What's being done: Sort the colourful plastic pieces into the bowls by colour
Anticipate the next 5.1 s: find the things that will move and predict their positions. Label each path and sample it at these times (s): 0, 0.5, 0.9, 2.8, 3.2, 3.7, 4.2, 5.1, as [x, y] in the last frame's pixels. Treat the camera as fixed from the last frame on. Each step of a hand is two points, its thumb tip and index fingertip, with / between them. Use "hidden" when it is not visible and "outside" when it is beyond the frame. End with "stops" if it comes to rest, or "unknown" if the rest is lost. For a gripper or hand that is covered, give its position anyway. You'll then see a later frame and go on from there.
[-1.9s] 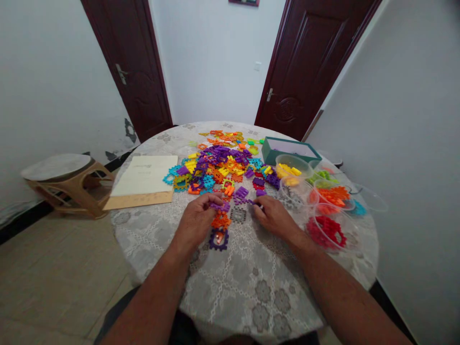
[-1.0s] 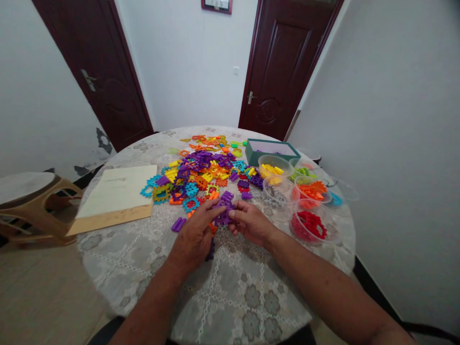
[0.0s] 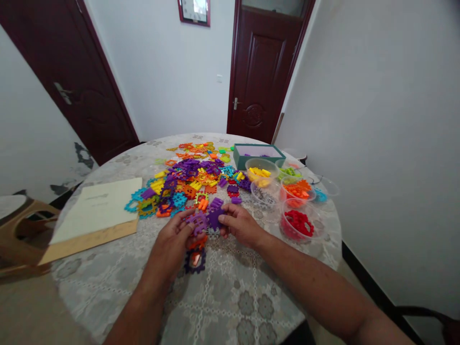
left hand: [198, 221]/[196, 210] [197, 233]/[198, 211] [206, 231]/[204, 213] [183, 222]/[186, 216] [178, 223]/[181, 217] [177, 226]/[182, 218] [175, 228]/[181, 219] [176, 234]/[179, 222]
right hand: [218, 219]/[221, 215] [216, 223]/[219, 219] [213, 225]/[214, 222] unknown

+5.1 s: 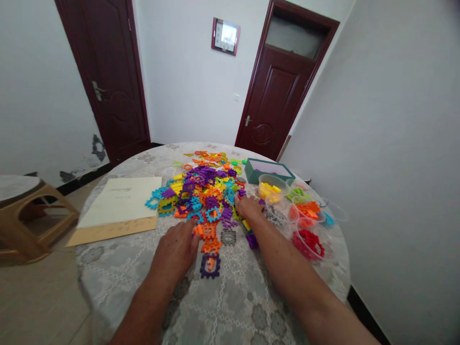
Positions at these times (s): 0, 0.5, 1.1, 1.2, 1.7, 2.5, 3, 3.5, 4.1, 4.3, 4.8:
yellow ridged block: [247, 225] [242, 233] [235, 245] [235, 244] [239, 242] [246, 249] stops
purple square with picture: [210, 265] [210, 265] [210, 252] [208, 249] [214, 259] [224, 249] [226, 249] stops
purple ridged block: hidden hidden hidden hidden hidden [251, 244] [252, 243] [252, 241] [243, 235] [241, 238] [251, 233]
left hand: [195, 235]/[197, 224] [202, 246]/[203, 232] [211, 261]/[212, 232] [211, 255]/[212, 229] [216, 278]/[221, 234] [220, 261]/[221, 238] [239, 243]/[239, 228] [218, 226]/[214, 220] [230, 234]/[230, 220] [235, 239]/[236, 221] [231, 236]/[231, 226]
right hand: [236, 195]/[243, 198] [232, 225]/[225, 223] [234, 250]/[227, 236] [234, 249]/[226, 238] [240, 244]/[233, 233] [260, 217]/[256, 213] [254, 236]/[250, 236] [254, 246]/[245, 238] [244, 240]/[239, 225] [242, 244]/[237, 227] [253, 237]/[245, 229]

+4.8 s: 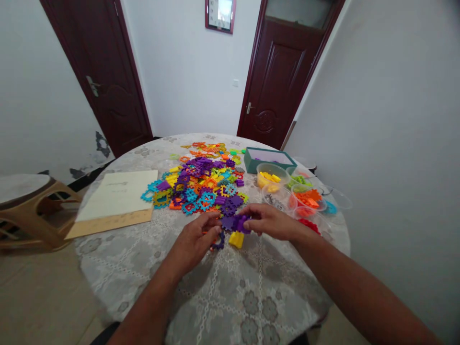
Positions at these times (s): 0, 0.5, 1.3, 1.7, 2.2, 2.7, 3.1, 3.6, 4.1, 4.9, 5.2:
yellow ridged block: [236, 240] [236, 240] [236, 240] [236, 240] [236, 240] [236, 240] [239, 237] [246, 229] [277, 169] hidden hidden
purple ridged block: [242, 224] [244, 229] [259, 158] hidden hidden hidden hidden hidden hidden hidden hidden
purple ridged block: hidden [197, 226] hidden hidden hidden hidden [204, 227] [201, 229] [200, 233] [198, 240] [206, 249]
left hand: [222, 227]/[224, 217] [224, 239]/[231, 228] [212, 231]/[216, 223] [213, 231]/[217, 223] [213, 229]/[215, 220] [209, 232]/[211, 219] [207, 237]/[210, 222] [198, 233]/[206, 224] unknown
right hand: [244, 228]/[237, 219] [248, 229]/[243, 222] [255, 192]/[251, 189] [259, 171]/[258, 171] [316, 193]/[310, 192] [246, 250]/[239, 236] [237, 246]/[233, 231] [243, 234]/[238, 222] [280, 172]/[278, 162] [236, 221]/[229, 216] [241, 211]/[235, 208]

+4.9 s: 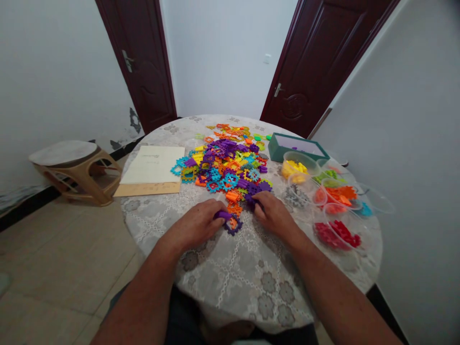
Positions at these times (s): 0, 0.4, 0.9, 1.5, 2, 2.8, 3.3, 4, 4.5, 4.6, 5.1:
purple square with picture: [233, 224] [233, 224] [233, 224] [234, 222] [239, 210] [243, 204] [241, 210] [295, 136] hidden hidden hidden
purple ridged block: [224, 216] [228, 225] [229, 224] [227, 219] [225, 201] [234, 205] [242, 217] hidden hidden hidden hidden
solid purple toothed square: [252, 199] [256, 202] [252, 206] [237, 216] [245, 205] [246, 200] [239, 209] [294, 135] hidden hidden hidden
left hand: [223, 219]/[226, 219] [228, 229]/[232, 223] [228, 229]/[233, 218] [230, 224]/[230, 221] [231, 204]/[231, 195] [244, 208]/[238, 195] [250, 224]/[246, 204] [236, 206]/[235, 201] [225, 205]/[228, 197] [223, 206]/[227, 197] [227, 212]/[230, 206]
right hand: [258, 205]/[251, 198] [265, 195]/[259, 192] [259, 203]/[252, 203] [242, 219]/[239, 217] [245, 205]/[243, 197] [249, 204]/[243, 197] [244, 218]/[240, 214] [293, 142]/[295, 135] [275, 176]/[269, 171] [270, 190]/[263, 182] [251, 201]/[251, 191]

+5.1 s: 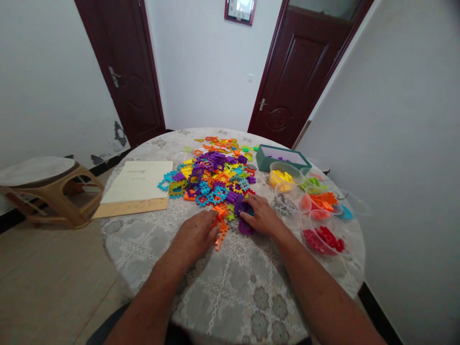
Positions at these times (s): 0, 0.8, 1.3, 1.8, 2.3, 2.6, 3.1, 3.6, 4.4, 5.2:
solid purple toothed square: [242, 206] [238, 200] [222, 212] [221, 212] [215, 206] [213, 207] [218, 209] [224, 213] [224, 213] [241, 210]
purple lattice square: [246, 226] [246, 226] [246, 226] [246, 226] [246, 226] [250, 233] [244, 219] [232, 220] [235, 216] [244, 218]
left hand: [217, 227]/[220, 220] [224, 218]/[223, 210] [224, 215]/[221, 215] [228, 215]/[227, 209] [217, 211]/[215, 198] [214, 211]/[212, 199] [222, 217]/[217, 198] [227, 221]/[224, 202] [224, 211]/[223, 201] [233, 213]/[231, 203]
right hand: [242, 213]/[241, 203] [242, 204]/[244, 208] [237, 228]/[231, 220] [232, 223]/[225, 219] [251, 215]/[246, 211] [252, 241]/[248, 225] [248, 219]/[239, 221] [233, 213]/[235, 216] [232, 212]/[232, 212] [236, 214]/[238, 214]

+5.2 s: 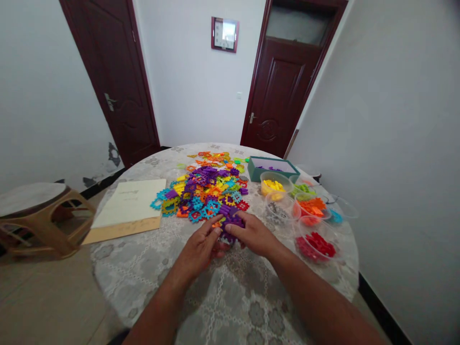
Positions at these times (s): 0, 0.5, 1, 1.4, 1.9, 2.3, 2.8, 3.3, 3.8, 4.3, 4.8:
solid purple toothed square: [232, 223] [265, 175] [260, 166] hidden hidden hidden hidden hidden hidden hidden hidden
purple lattice square: [231, 231] [265, 177] hidden hidden hidden hidden hidden hidden hidden hidden hidden
lime green lattice square: [237, 221] [237, 221] [237, 221] [237, 221] [237, 221] [234, 227] [239, 219] [240, 218] [228, 235] [222, 229] [220, 230]
blue toothed ring: hidden [245, 236] [245, 236] [245, 236] [241, 239] [244, 246] [244, 246] [244, 246] [244, 246] [251, 245] [235, 235]
left hand: [223, 227]/[223, 217] [210, 227]/[211, 223] [204, 225]/[205, 222] [200, 246]/[200, 230] [209, 258]/[211, 242] [214, 254]/[217, 242] [218, 244]/[220, 235] [219, 236]/[221, 226] [227, 235]/[228, 238] [220, 235]/[220, 221] [221, 239]/[225, 223]
right hand: [226, 227]/[229, 228] [256, 176]/[260, 175] [268, 157]/[271, 152] [246, 209]/[242, 205] [246, 240]/[241, 228] [238, 235]/[233, 223] [244, 217]/[242, 216] [247, 214]/[244, 210] [237, 231]/[232, 226] [255, 254]/[251, 241] [243, 228]/[239, 235]

